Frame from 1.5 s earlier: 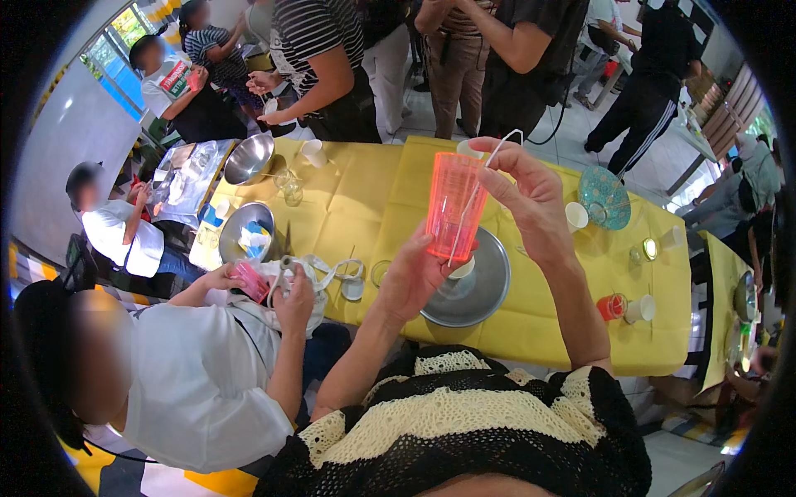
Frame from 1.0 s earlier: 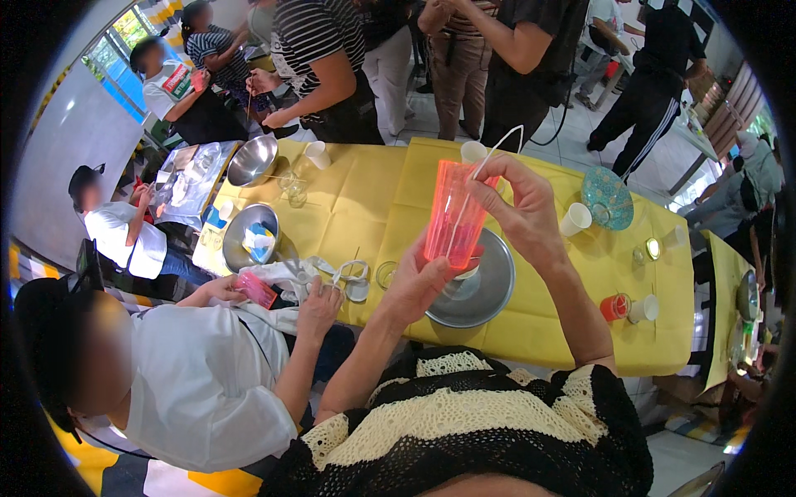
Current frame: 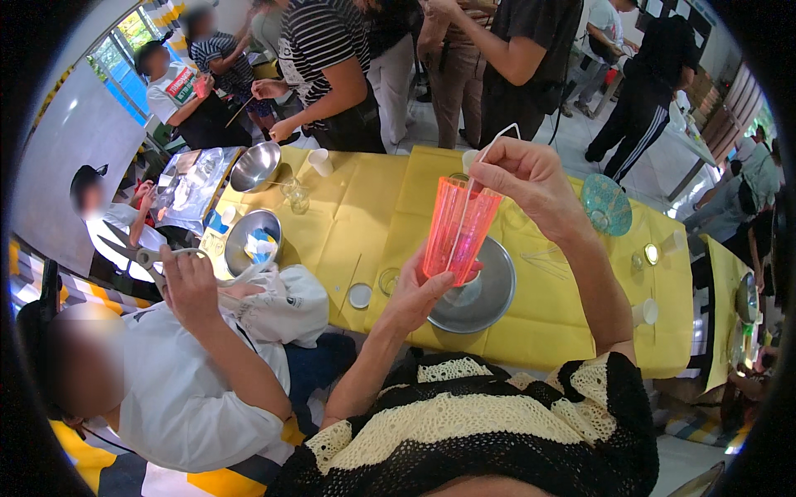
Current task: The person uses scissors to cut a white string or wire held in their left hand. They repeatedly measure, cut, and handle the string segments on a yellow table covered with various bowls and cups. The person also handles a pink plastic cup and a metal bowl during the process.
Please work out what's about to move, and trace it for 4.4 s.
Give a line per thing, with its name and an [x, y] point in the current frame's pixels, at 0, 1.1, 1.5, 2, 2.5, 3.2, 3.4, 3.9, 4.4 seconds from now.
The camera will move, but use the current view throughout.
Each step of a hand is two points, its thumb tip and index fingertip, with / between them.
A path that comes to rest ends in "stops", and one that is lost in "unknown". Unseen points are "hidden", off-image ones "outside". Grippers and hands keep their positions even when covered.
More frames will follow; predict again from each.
white wick string: [471, 186] [468, 203] [467, 201] [465, 203] [467, 201] [473, 198] [465, 196] [458, 194] [458, 193]
left hand: [452, 274]/[457, 233] [456, 272]/[475, 246] [458, 268]/[477, 244] [460, 270]/[473, 244] [462, 273]/[472, 246] [463, 269]/[471, 243] [459, 264]/[469, 240] stops
right hand: [479, 171]/[477, 176] [470, 175]/[469, 178] [468, 181]/[469, 183] [467, 185]/[468, 191] [469, 181]/[465, 192] [470, 172]/[461, 184] [470, 168]/[461, 177] [459, 169]/[449, 178] [461, 165]/[450, 178]

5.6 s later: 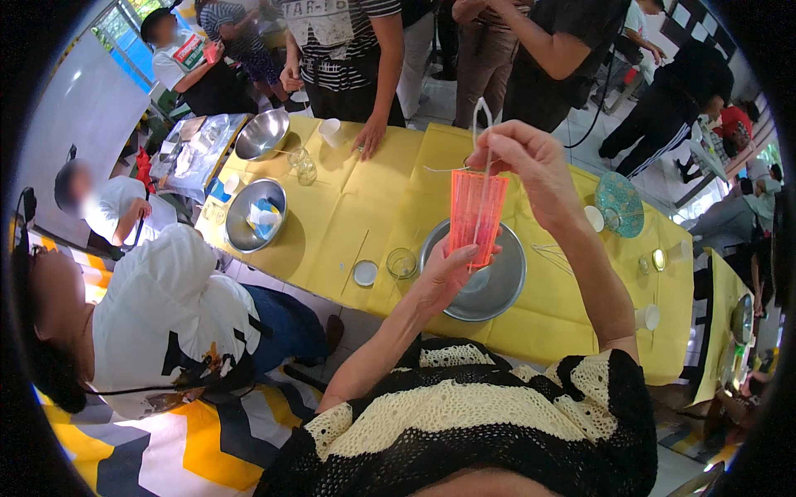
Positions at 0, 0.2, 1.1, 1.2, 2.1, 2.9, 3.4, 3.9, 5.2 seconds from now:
pink translucent plastic cup: [475, 219] [435, 201] [428, 207] [427, 206] hidden hidden [421, 205] stops
white wick string: [488, 168] [547, 99] [535, 191] [506, 201] [376, 191] [395, 200] [407, 221] [256, 272] [240, 343]
left hand: [473, 243]/[488, 223] [428, 219]/[451, 205] [432, 229]/[421, 197] [423, 227]/[411, 194] [374, 229]/[378, 216] [382, 229]/[390, 219] [402, 253]/[402, 242] [262, 290]/[270, 290] [239, 345]/[243, 345]
right hand: [497, 135]/[482, 144] [556, 115]/[536, 123] [541, 180]/[529, 185] [519, 180]/[506, 183] [386, 219]/[375, 211] [395, 231]/[383, 221] [407, 250]/[398, 238] [353, 259]/[344, 255] [262, 220]/[259, 222]

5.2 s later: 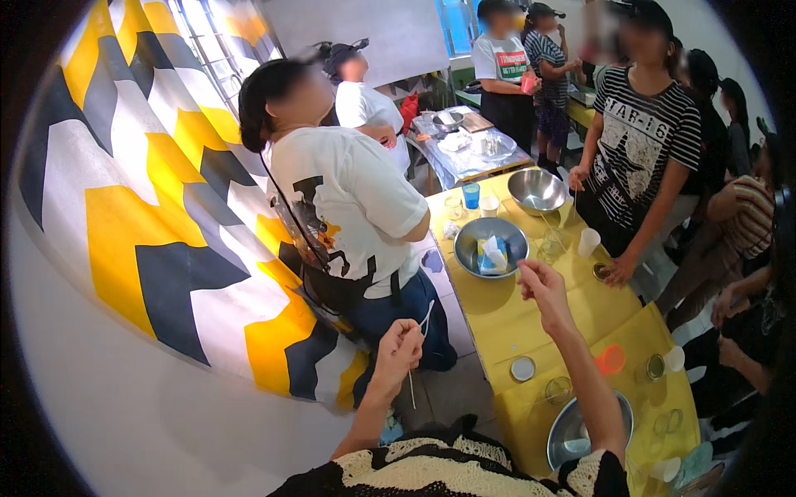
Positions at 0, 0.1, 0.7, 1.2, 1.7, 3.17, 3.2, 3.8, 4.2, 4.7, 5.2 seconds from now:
white wick string: [420, 328] [422, 328] [456, 364] [459, 361] [440, 358] [504, 343] [506, 343] [516, 353] [529, 354] [563, 342] [582, 349]
white-handled scissors: hidden hidden [474, 205] [474, 205] [482, 225] [571, 423] [572, 423] [578, 425] [582, 426] [587, 428] [589, 420]
left hand: [419, 329]/[419, 331] [418, 331]/[418, 335] [446, 370]/[444, 371] [444, 369]/[442, 370] [429, 365]/[430, 367] [498, 347]/[498, 349] [501, 347]/[500, 349] [510, 355]/[510, 358] [520, 356]/[522, 361] [548, 347]/[554, 350] [571, 354]/[573, 356]
right hand: [525, 269]/[519, 267] [515, 263]/[509, 260] [506, 258]/[508, 248] [502, 239]/[511, 242] [462, 227]/[461, 234] [580, 413]/[550, 406] [579, 418]/[550, 409] [528, 486]/[505, 485] outside/[508, 481] [550, 483]/[562, 438] [544, 465]/[572, 423]

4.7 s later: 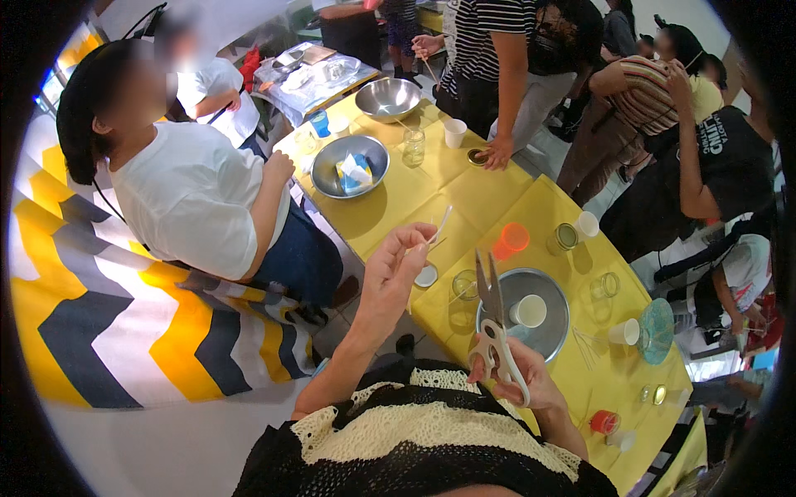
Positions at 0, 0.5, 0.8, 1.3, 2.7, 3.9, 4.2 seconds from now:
white wick string: [435, 236] [460, 239] [470, 242] [467, 236] [416, 224] stops
white-handled scissors: [495, 328] [495, 318] [500, 313] [497, 302] [437, 219] [425, 207] [429, 209]
left hand: [419, 247]/[428, 249] [448, 248]/[453, 249] [455, 253]/[460, 252] [452, 249]/[454, 245] [417, 213]/[416, 219] stops
right hand: [491, 393]/[482, 341] [478, 374]/[489, 320] [477, 364]/[493, 319] [480, 346]/[497, 310] [433, 246]/[439, 255] [422, 229]/[429, 247] [423, 228]/[432, 245]

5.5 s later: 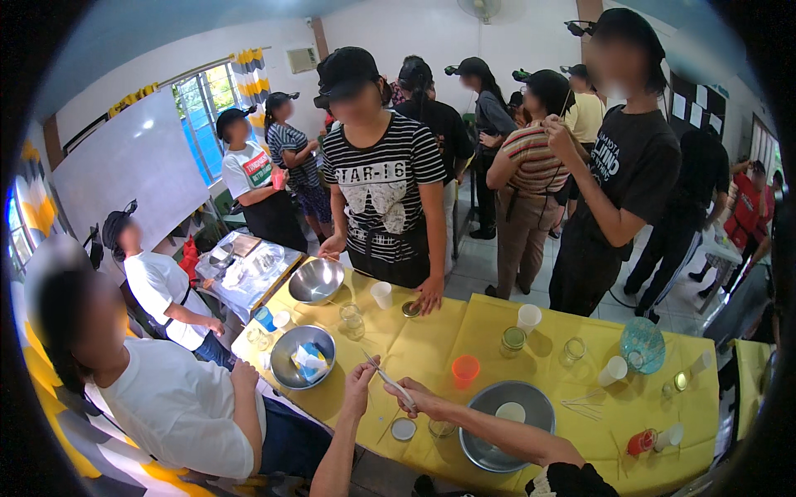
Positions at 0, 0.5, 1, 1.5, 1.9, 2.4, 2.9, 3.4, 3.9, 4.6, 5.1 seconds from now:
white wick string: [372, 362] [375, 373] [377, 386] [381, 399] [378, 405] [371, 405] [369, 410] [371, 408] [367, 399] [421, 371] [507, 397]
left hand: [372, 367]/[377, 367] [370, 377]/[372, 378] [373, 372]/[377, 374] [378, 371]/[383, 374] [374, 371]/[378, 375] [364, 370]/[368, 374] [369, 376]/[371, 382] [372, 375]/[374, 379] [363, 363]/[362, 364] [420, 353]/[428, 358] [510, 376]/[519, 379]
right hand: [386, 385]/[395, 396] [393, 391]/[396, 405] [396, 388]/[399, 399] [396, 392]/[400, 398] [388, 392]/[399, 397] [390, 385]/[393, 398] [379, 390]/[395, 386] [380, 406]/[394, 393] [376, 398]/[379, 401] [435, 356]/[429, 350] [529, 357]/[526, 357]

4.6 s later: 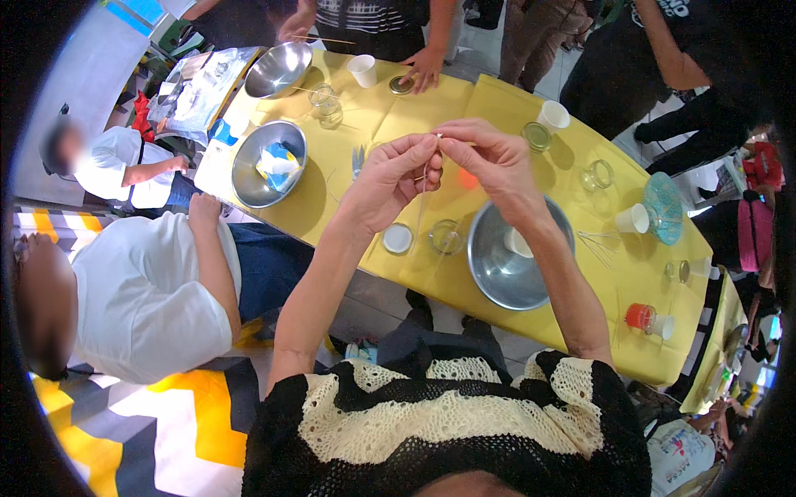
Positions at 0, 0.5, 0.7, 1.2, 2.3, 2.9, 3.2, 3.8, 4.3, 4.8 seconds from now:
white wick string: [427, 168] [562, 232] [577, 224] [567, 189] [630, 281] [581, 271] [578, 268] [513, 160] [546, 240] [578, 301]
small metal wick tab: [368, 224] [368, 224] [368, 224] [368, 224] [368, 224] [363, 218] [361, 215] [356, 208] [506, 204] [578, 259]
left hand: [425, 139]/[436, 147] [572, 201]/[579, 206] [555, 230]/[561, 231] [496, 242]/[505, 244] [420, 234]/[421, 231] [364, 230]/[362, 227] [362, 230]/[359, 228] [358, 210]/[358, 207] [491, 206]/[492, 189] [558, 263]/[568, 240]
right hand: [450, 145]/[439, 134] [604, 179]/[597, 176] [634, 167]/[621, 164] [640, 143]/[618, 136] [674, 264]/[672, 252] [610, 247]/[609, 244] [604, 242]/[604, 237] [534, 142]/[529, 140] [551, 208]/[545, 206] [580, 265]/[576, 257]

